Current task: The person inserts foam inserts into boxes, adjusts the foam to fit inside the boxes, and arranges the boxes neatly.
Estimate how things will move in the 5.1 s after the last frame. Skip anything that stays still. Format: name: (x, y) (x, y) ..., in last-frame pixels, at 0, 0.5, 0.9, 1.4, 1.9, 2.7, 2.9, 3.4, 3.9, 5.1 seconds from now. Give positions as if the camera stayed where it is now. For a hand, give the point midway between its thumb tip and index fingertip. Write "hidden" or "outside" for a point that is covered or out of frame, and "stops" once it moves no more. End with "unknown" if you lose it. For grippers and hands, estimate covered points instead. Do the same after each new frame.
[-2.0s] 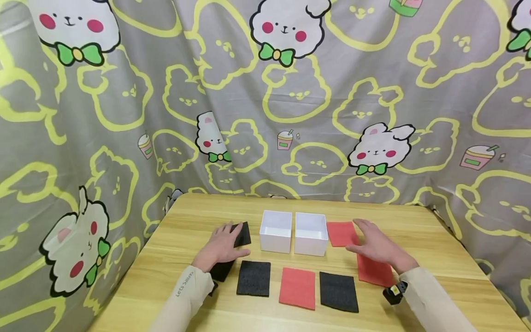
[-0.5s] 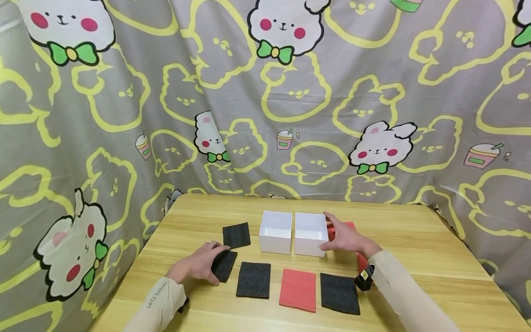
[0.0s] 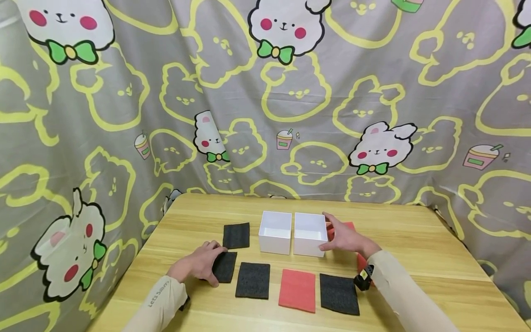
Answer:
black foam square: (222, 267) (224, 261) (230, 246) (244, 229) (270, 221) (296, 223) (299, 223) (306, 225) (312, 227) (314, 228)
left hand: (223, 269) (225, 262) (230, 247) (246, 232) (271, 221) (297, 224) (301, 223) (307, 226) (313, 230) (317, 229)

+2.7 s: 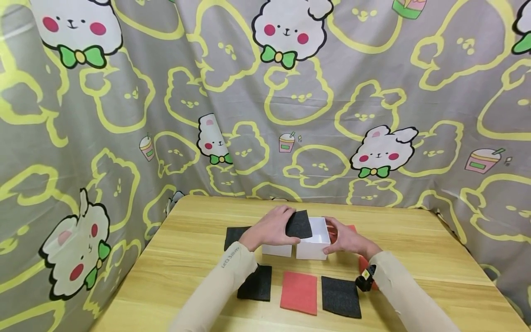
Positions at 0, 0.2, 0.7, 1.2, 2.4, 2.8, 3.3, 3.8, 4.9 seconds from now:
black foam square: (298, 225) (301, 225) (308, 227) (314, 230) stops
left hand: (299, 226) (303, 225) (309, 228) (315, 232) (319, 231) (321, 231) (322, 231) (322, 232) (312, 232)

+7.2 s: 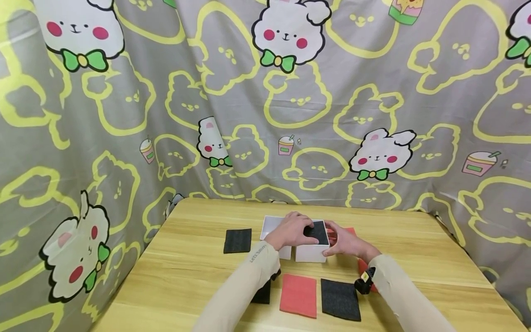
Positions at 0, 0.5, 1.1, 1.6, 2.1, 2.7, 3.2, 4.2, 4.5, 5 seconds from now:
black foam square: (237, 241) (237, 241) (237, 241) (237, 241) (237, 241) (237, 241) (241, 241) (243, 236) (244, 231) (242, 217)
left hand: (317, 237) (321, 236) (321, 238) (298, 227) (262, 221) (242, 237) (242, 242) (245, 236) (245, 233) (243, 218)

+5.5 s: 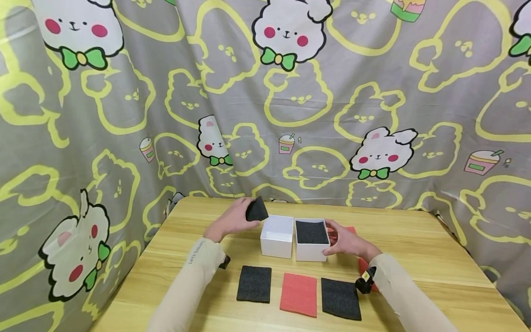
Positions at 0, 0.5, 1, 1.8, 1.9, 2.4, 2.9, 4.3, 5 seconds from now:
black foam square: (256, 209) (282, 215) (299, 222) (314, 228) (315, 229) (317, 230) stops
left hand: (259, 210) (285, 216) (302, 223) (318, 230) (318, 231) (320, 233) (320, 234) stops

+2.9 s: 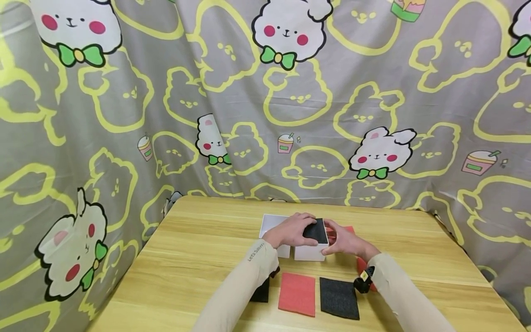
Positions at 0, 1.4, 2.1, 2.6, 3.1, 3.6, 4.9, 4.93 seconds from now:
left hand: (319, 234) (321, 234) (320, 237) (314, 236) (311, 237) (306, 235) (300, 230) (298, 229)

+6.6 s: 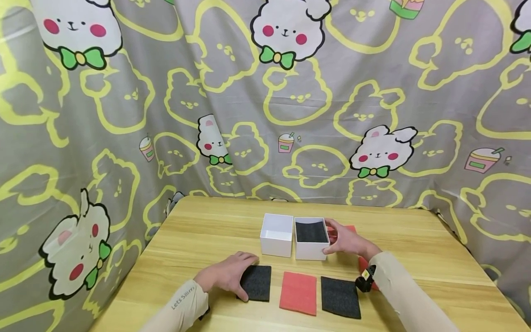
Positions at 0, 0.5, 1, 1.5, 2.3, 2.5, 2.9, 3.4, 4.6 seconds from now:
black foam square: (256, 282) (257, 281) (257, 275) (262, 261) (281, 236) (289, 231) (301, 227) (308, 226) (314, 229)
left hand: (255, 280) (256, 282) (257, 275) (263, 260) (282, 235) (289, 232) (300, 228) (308, 227) (313, 230)

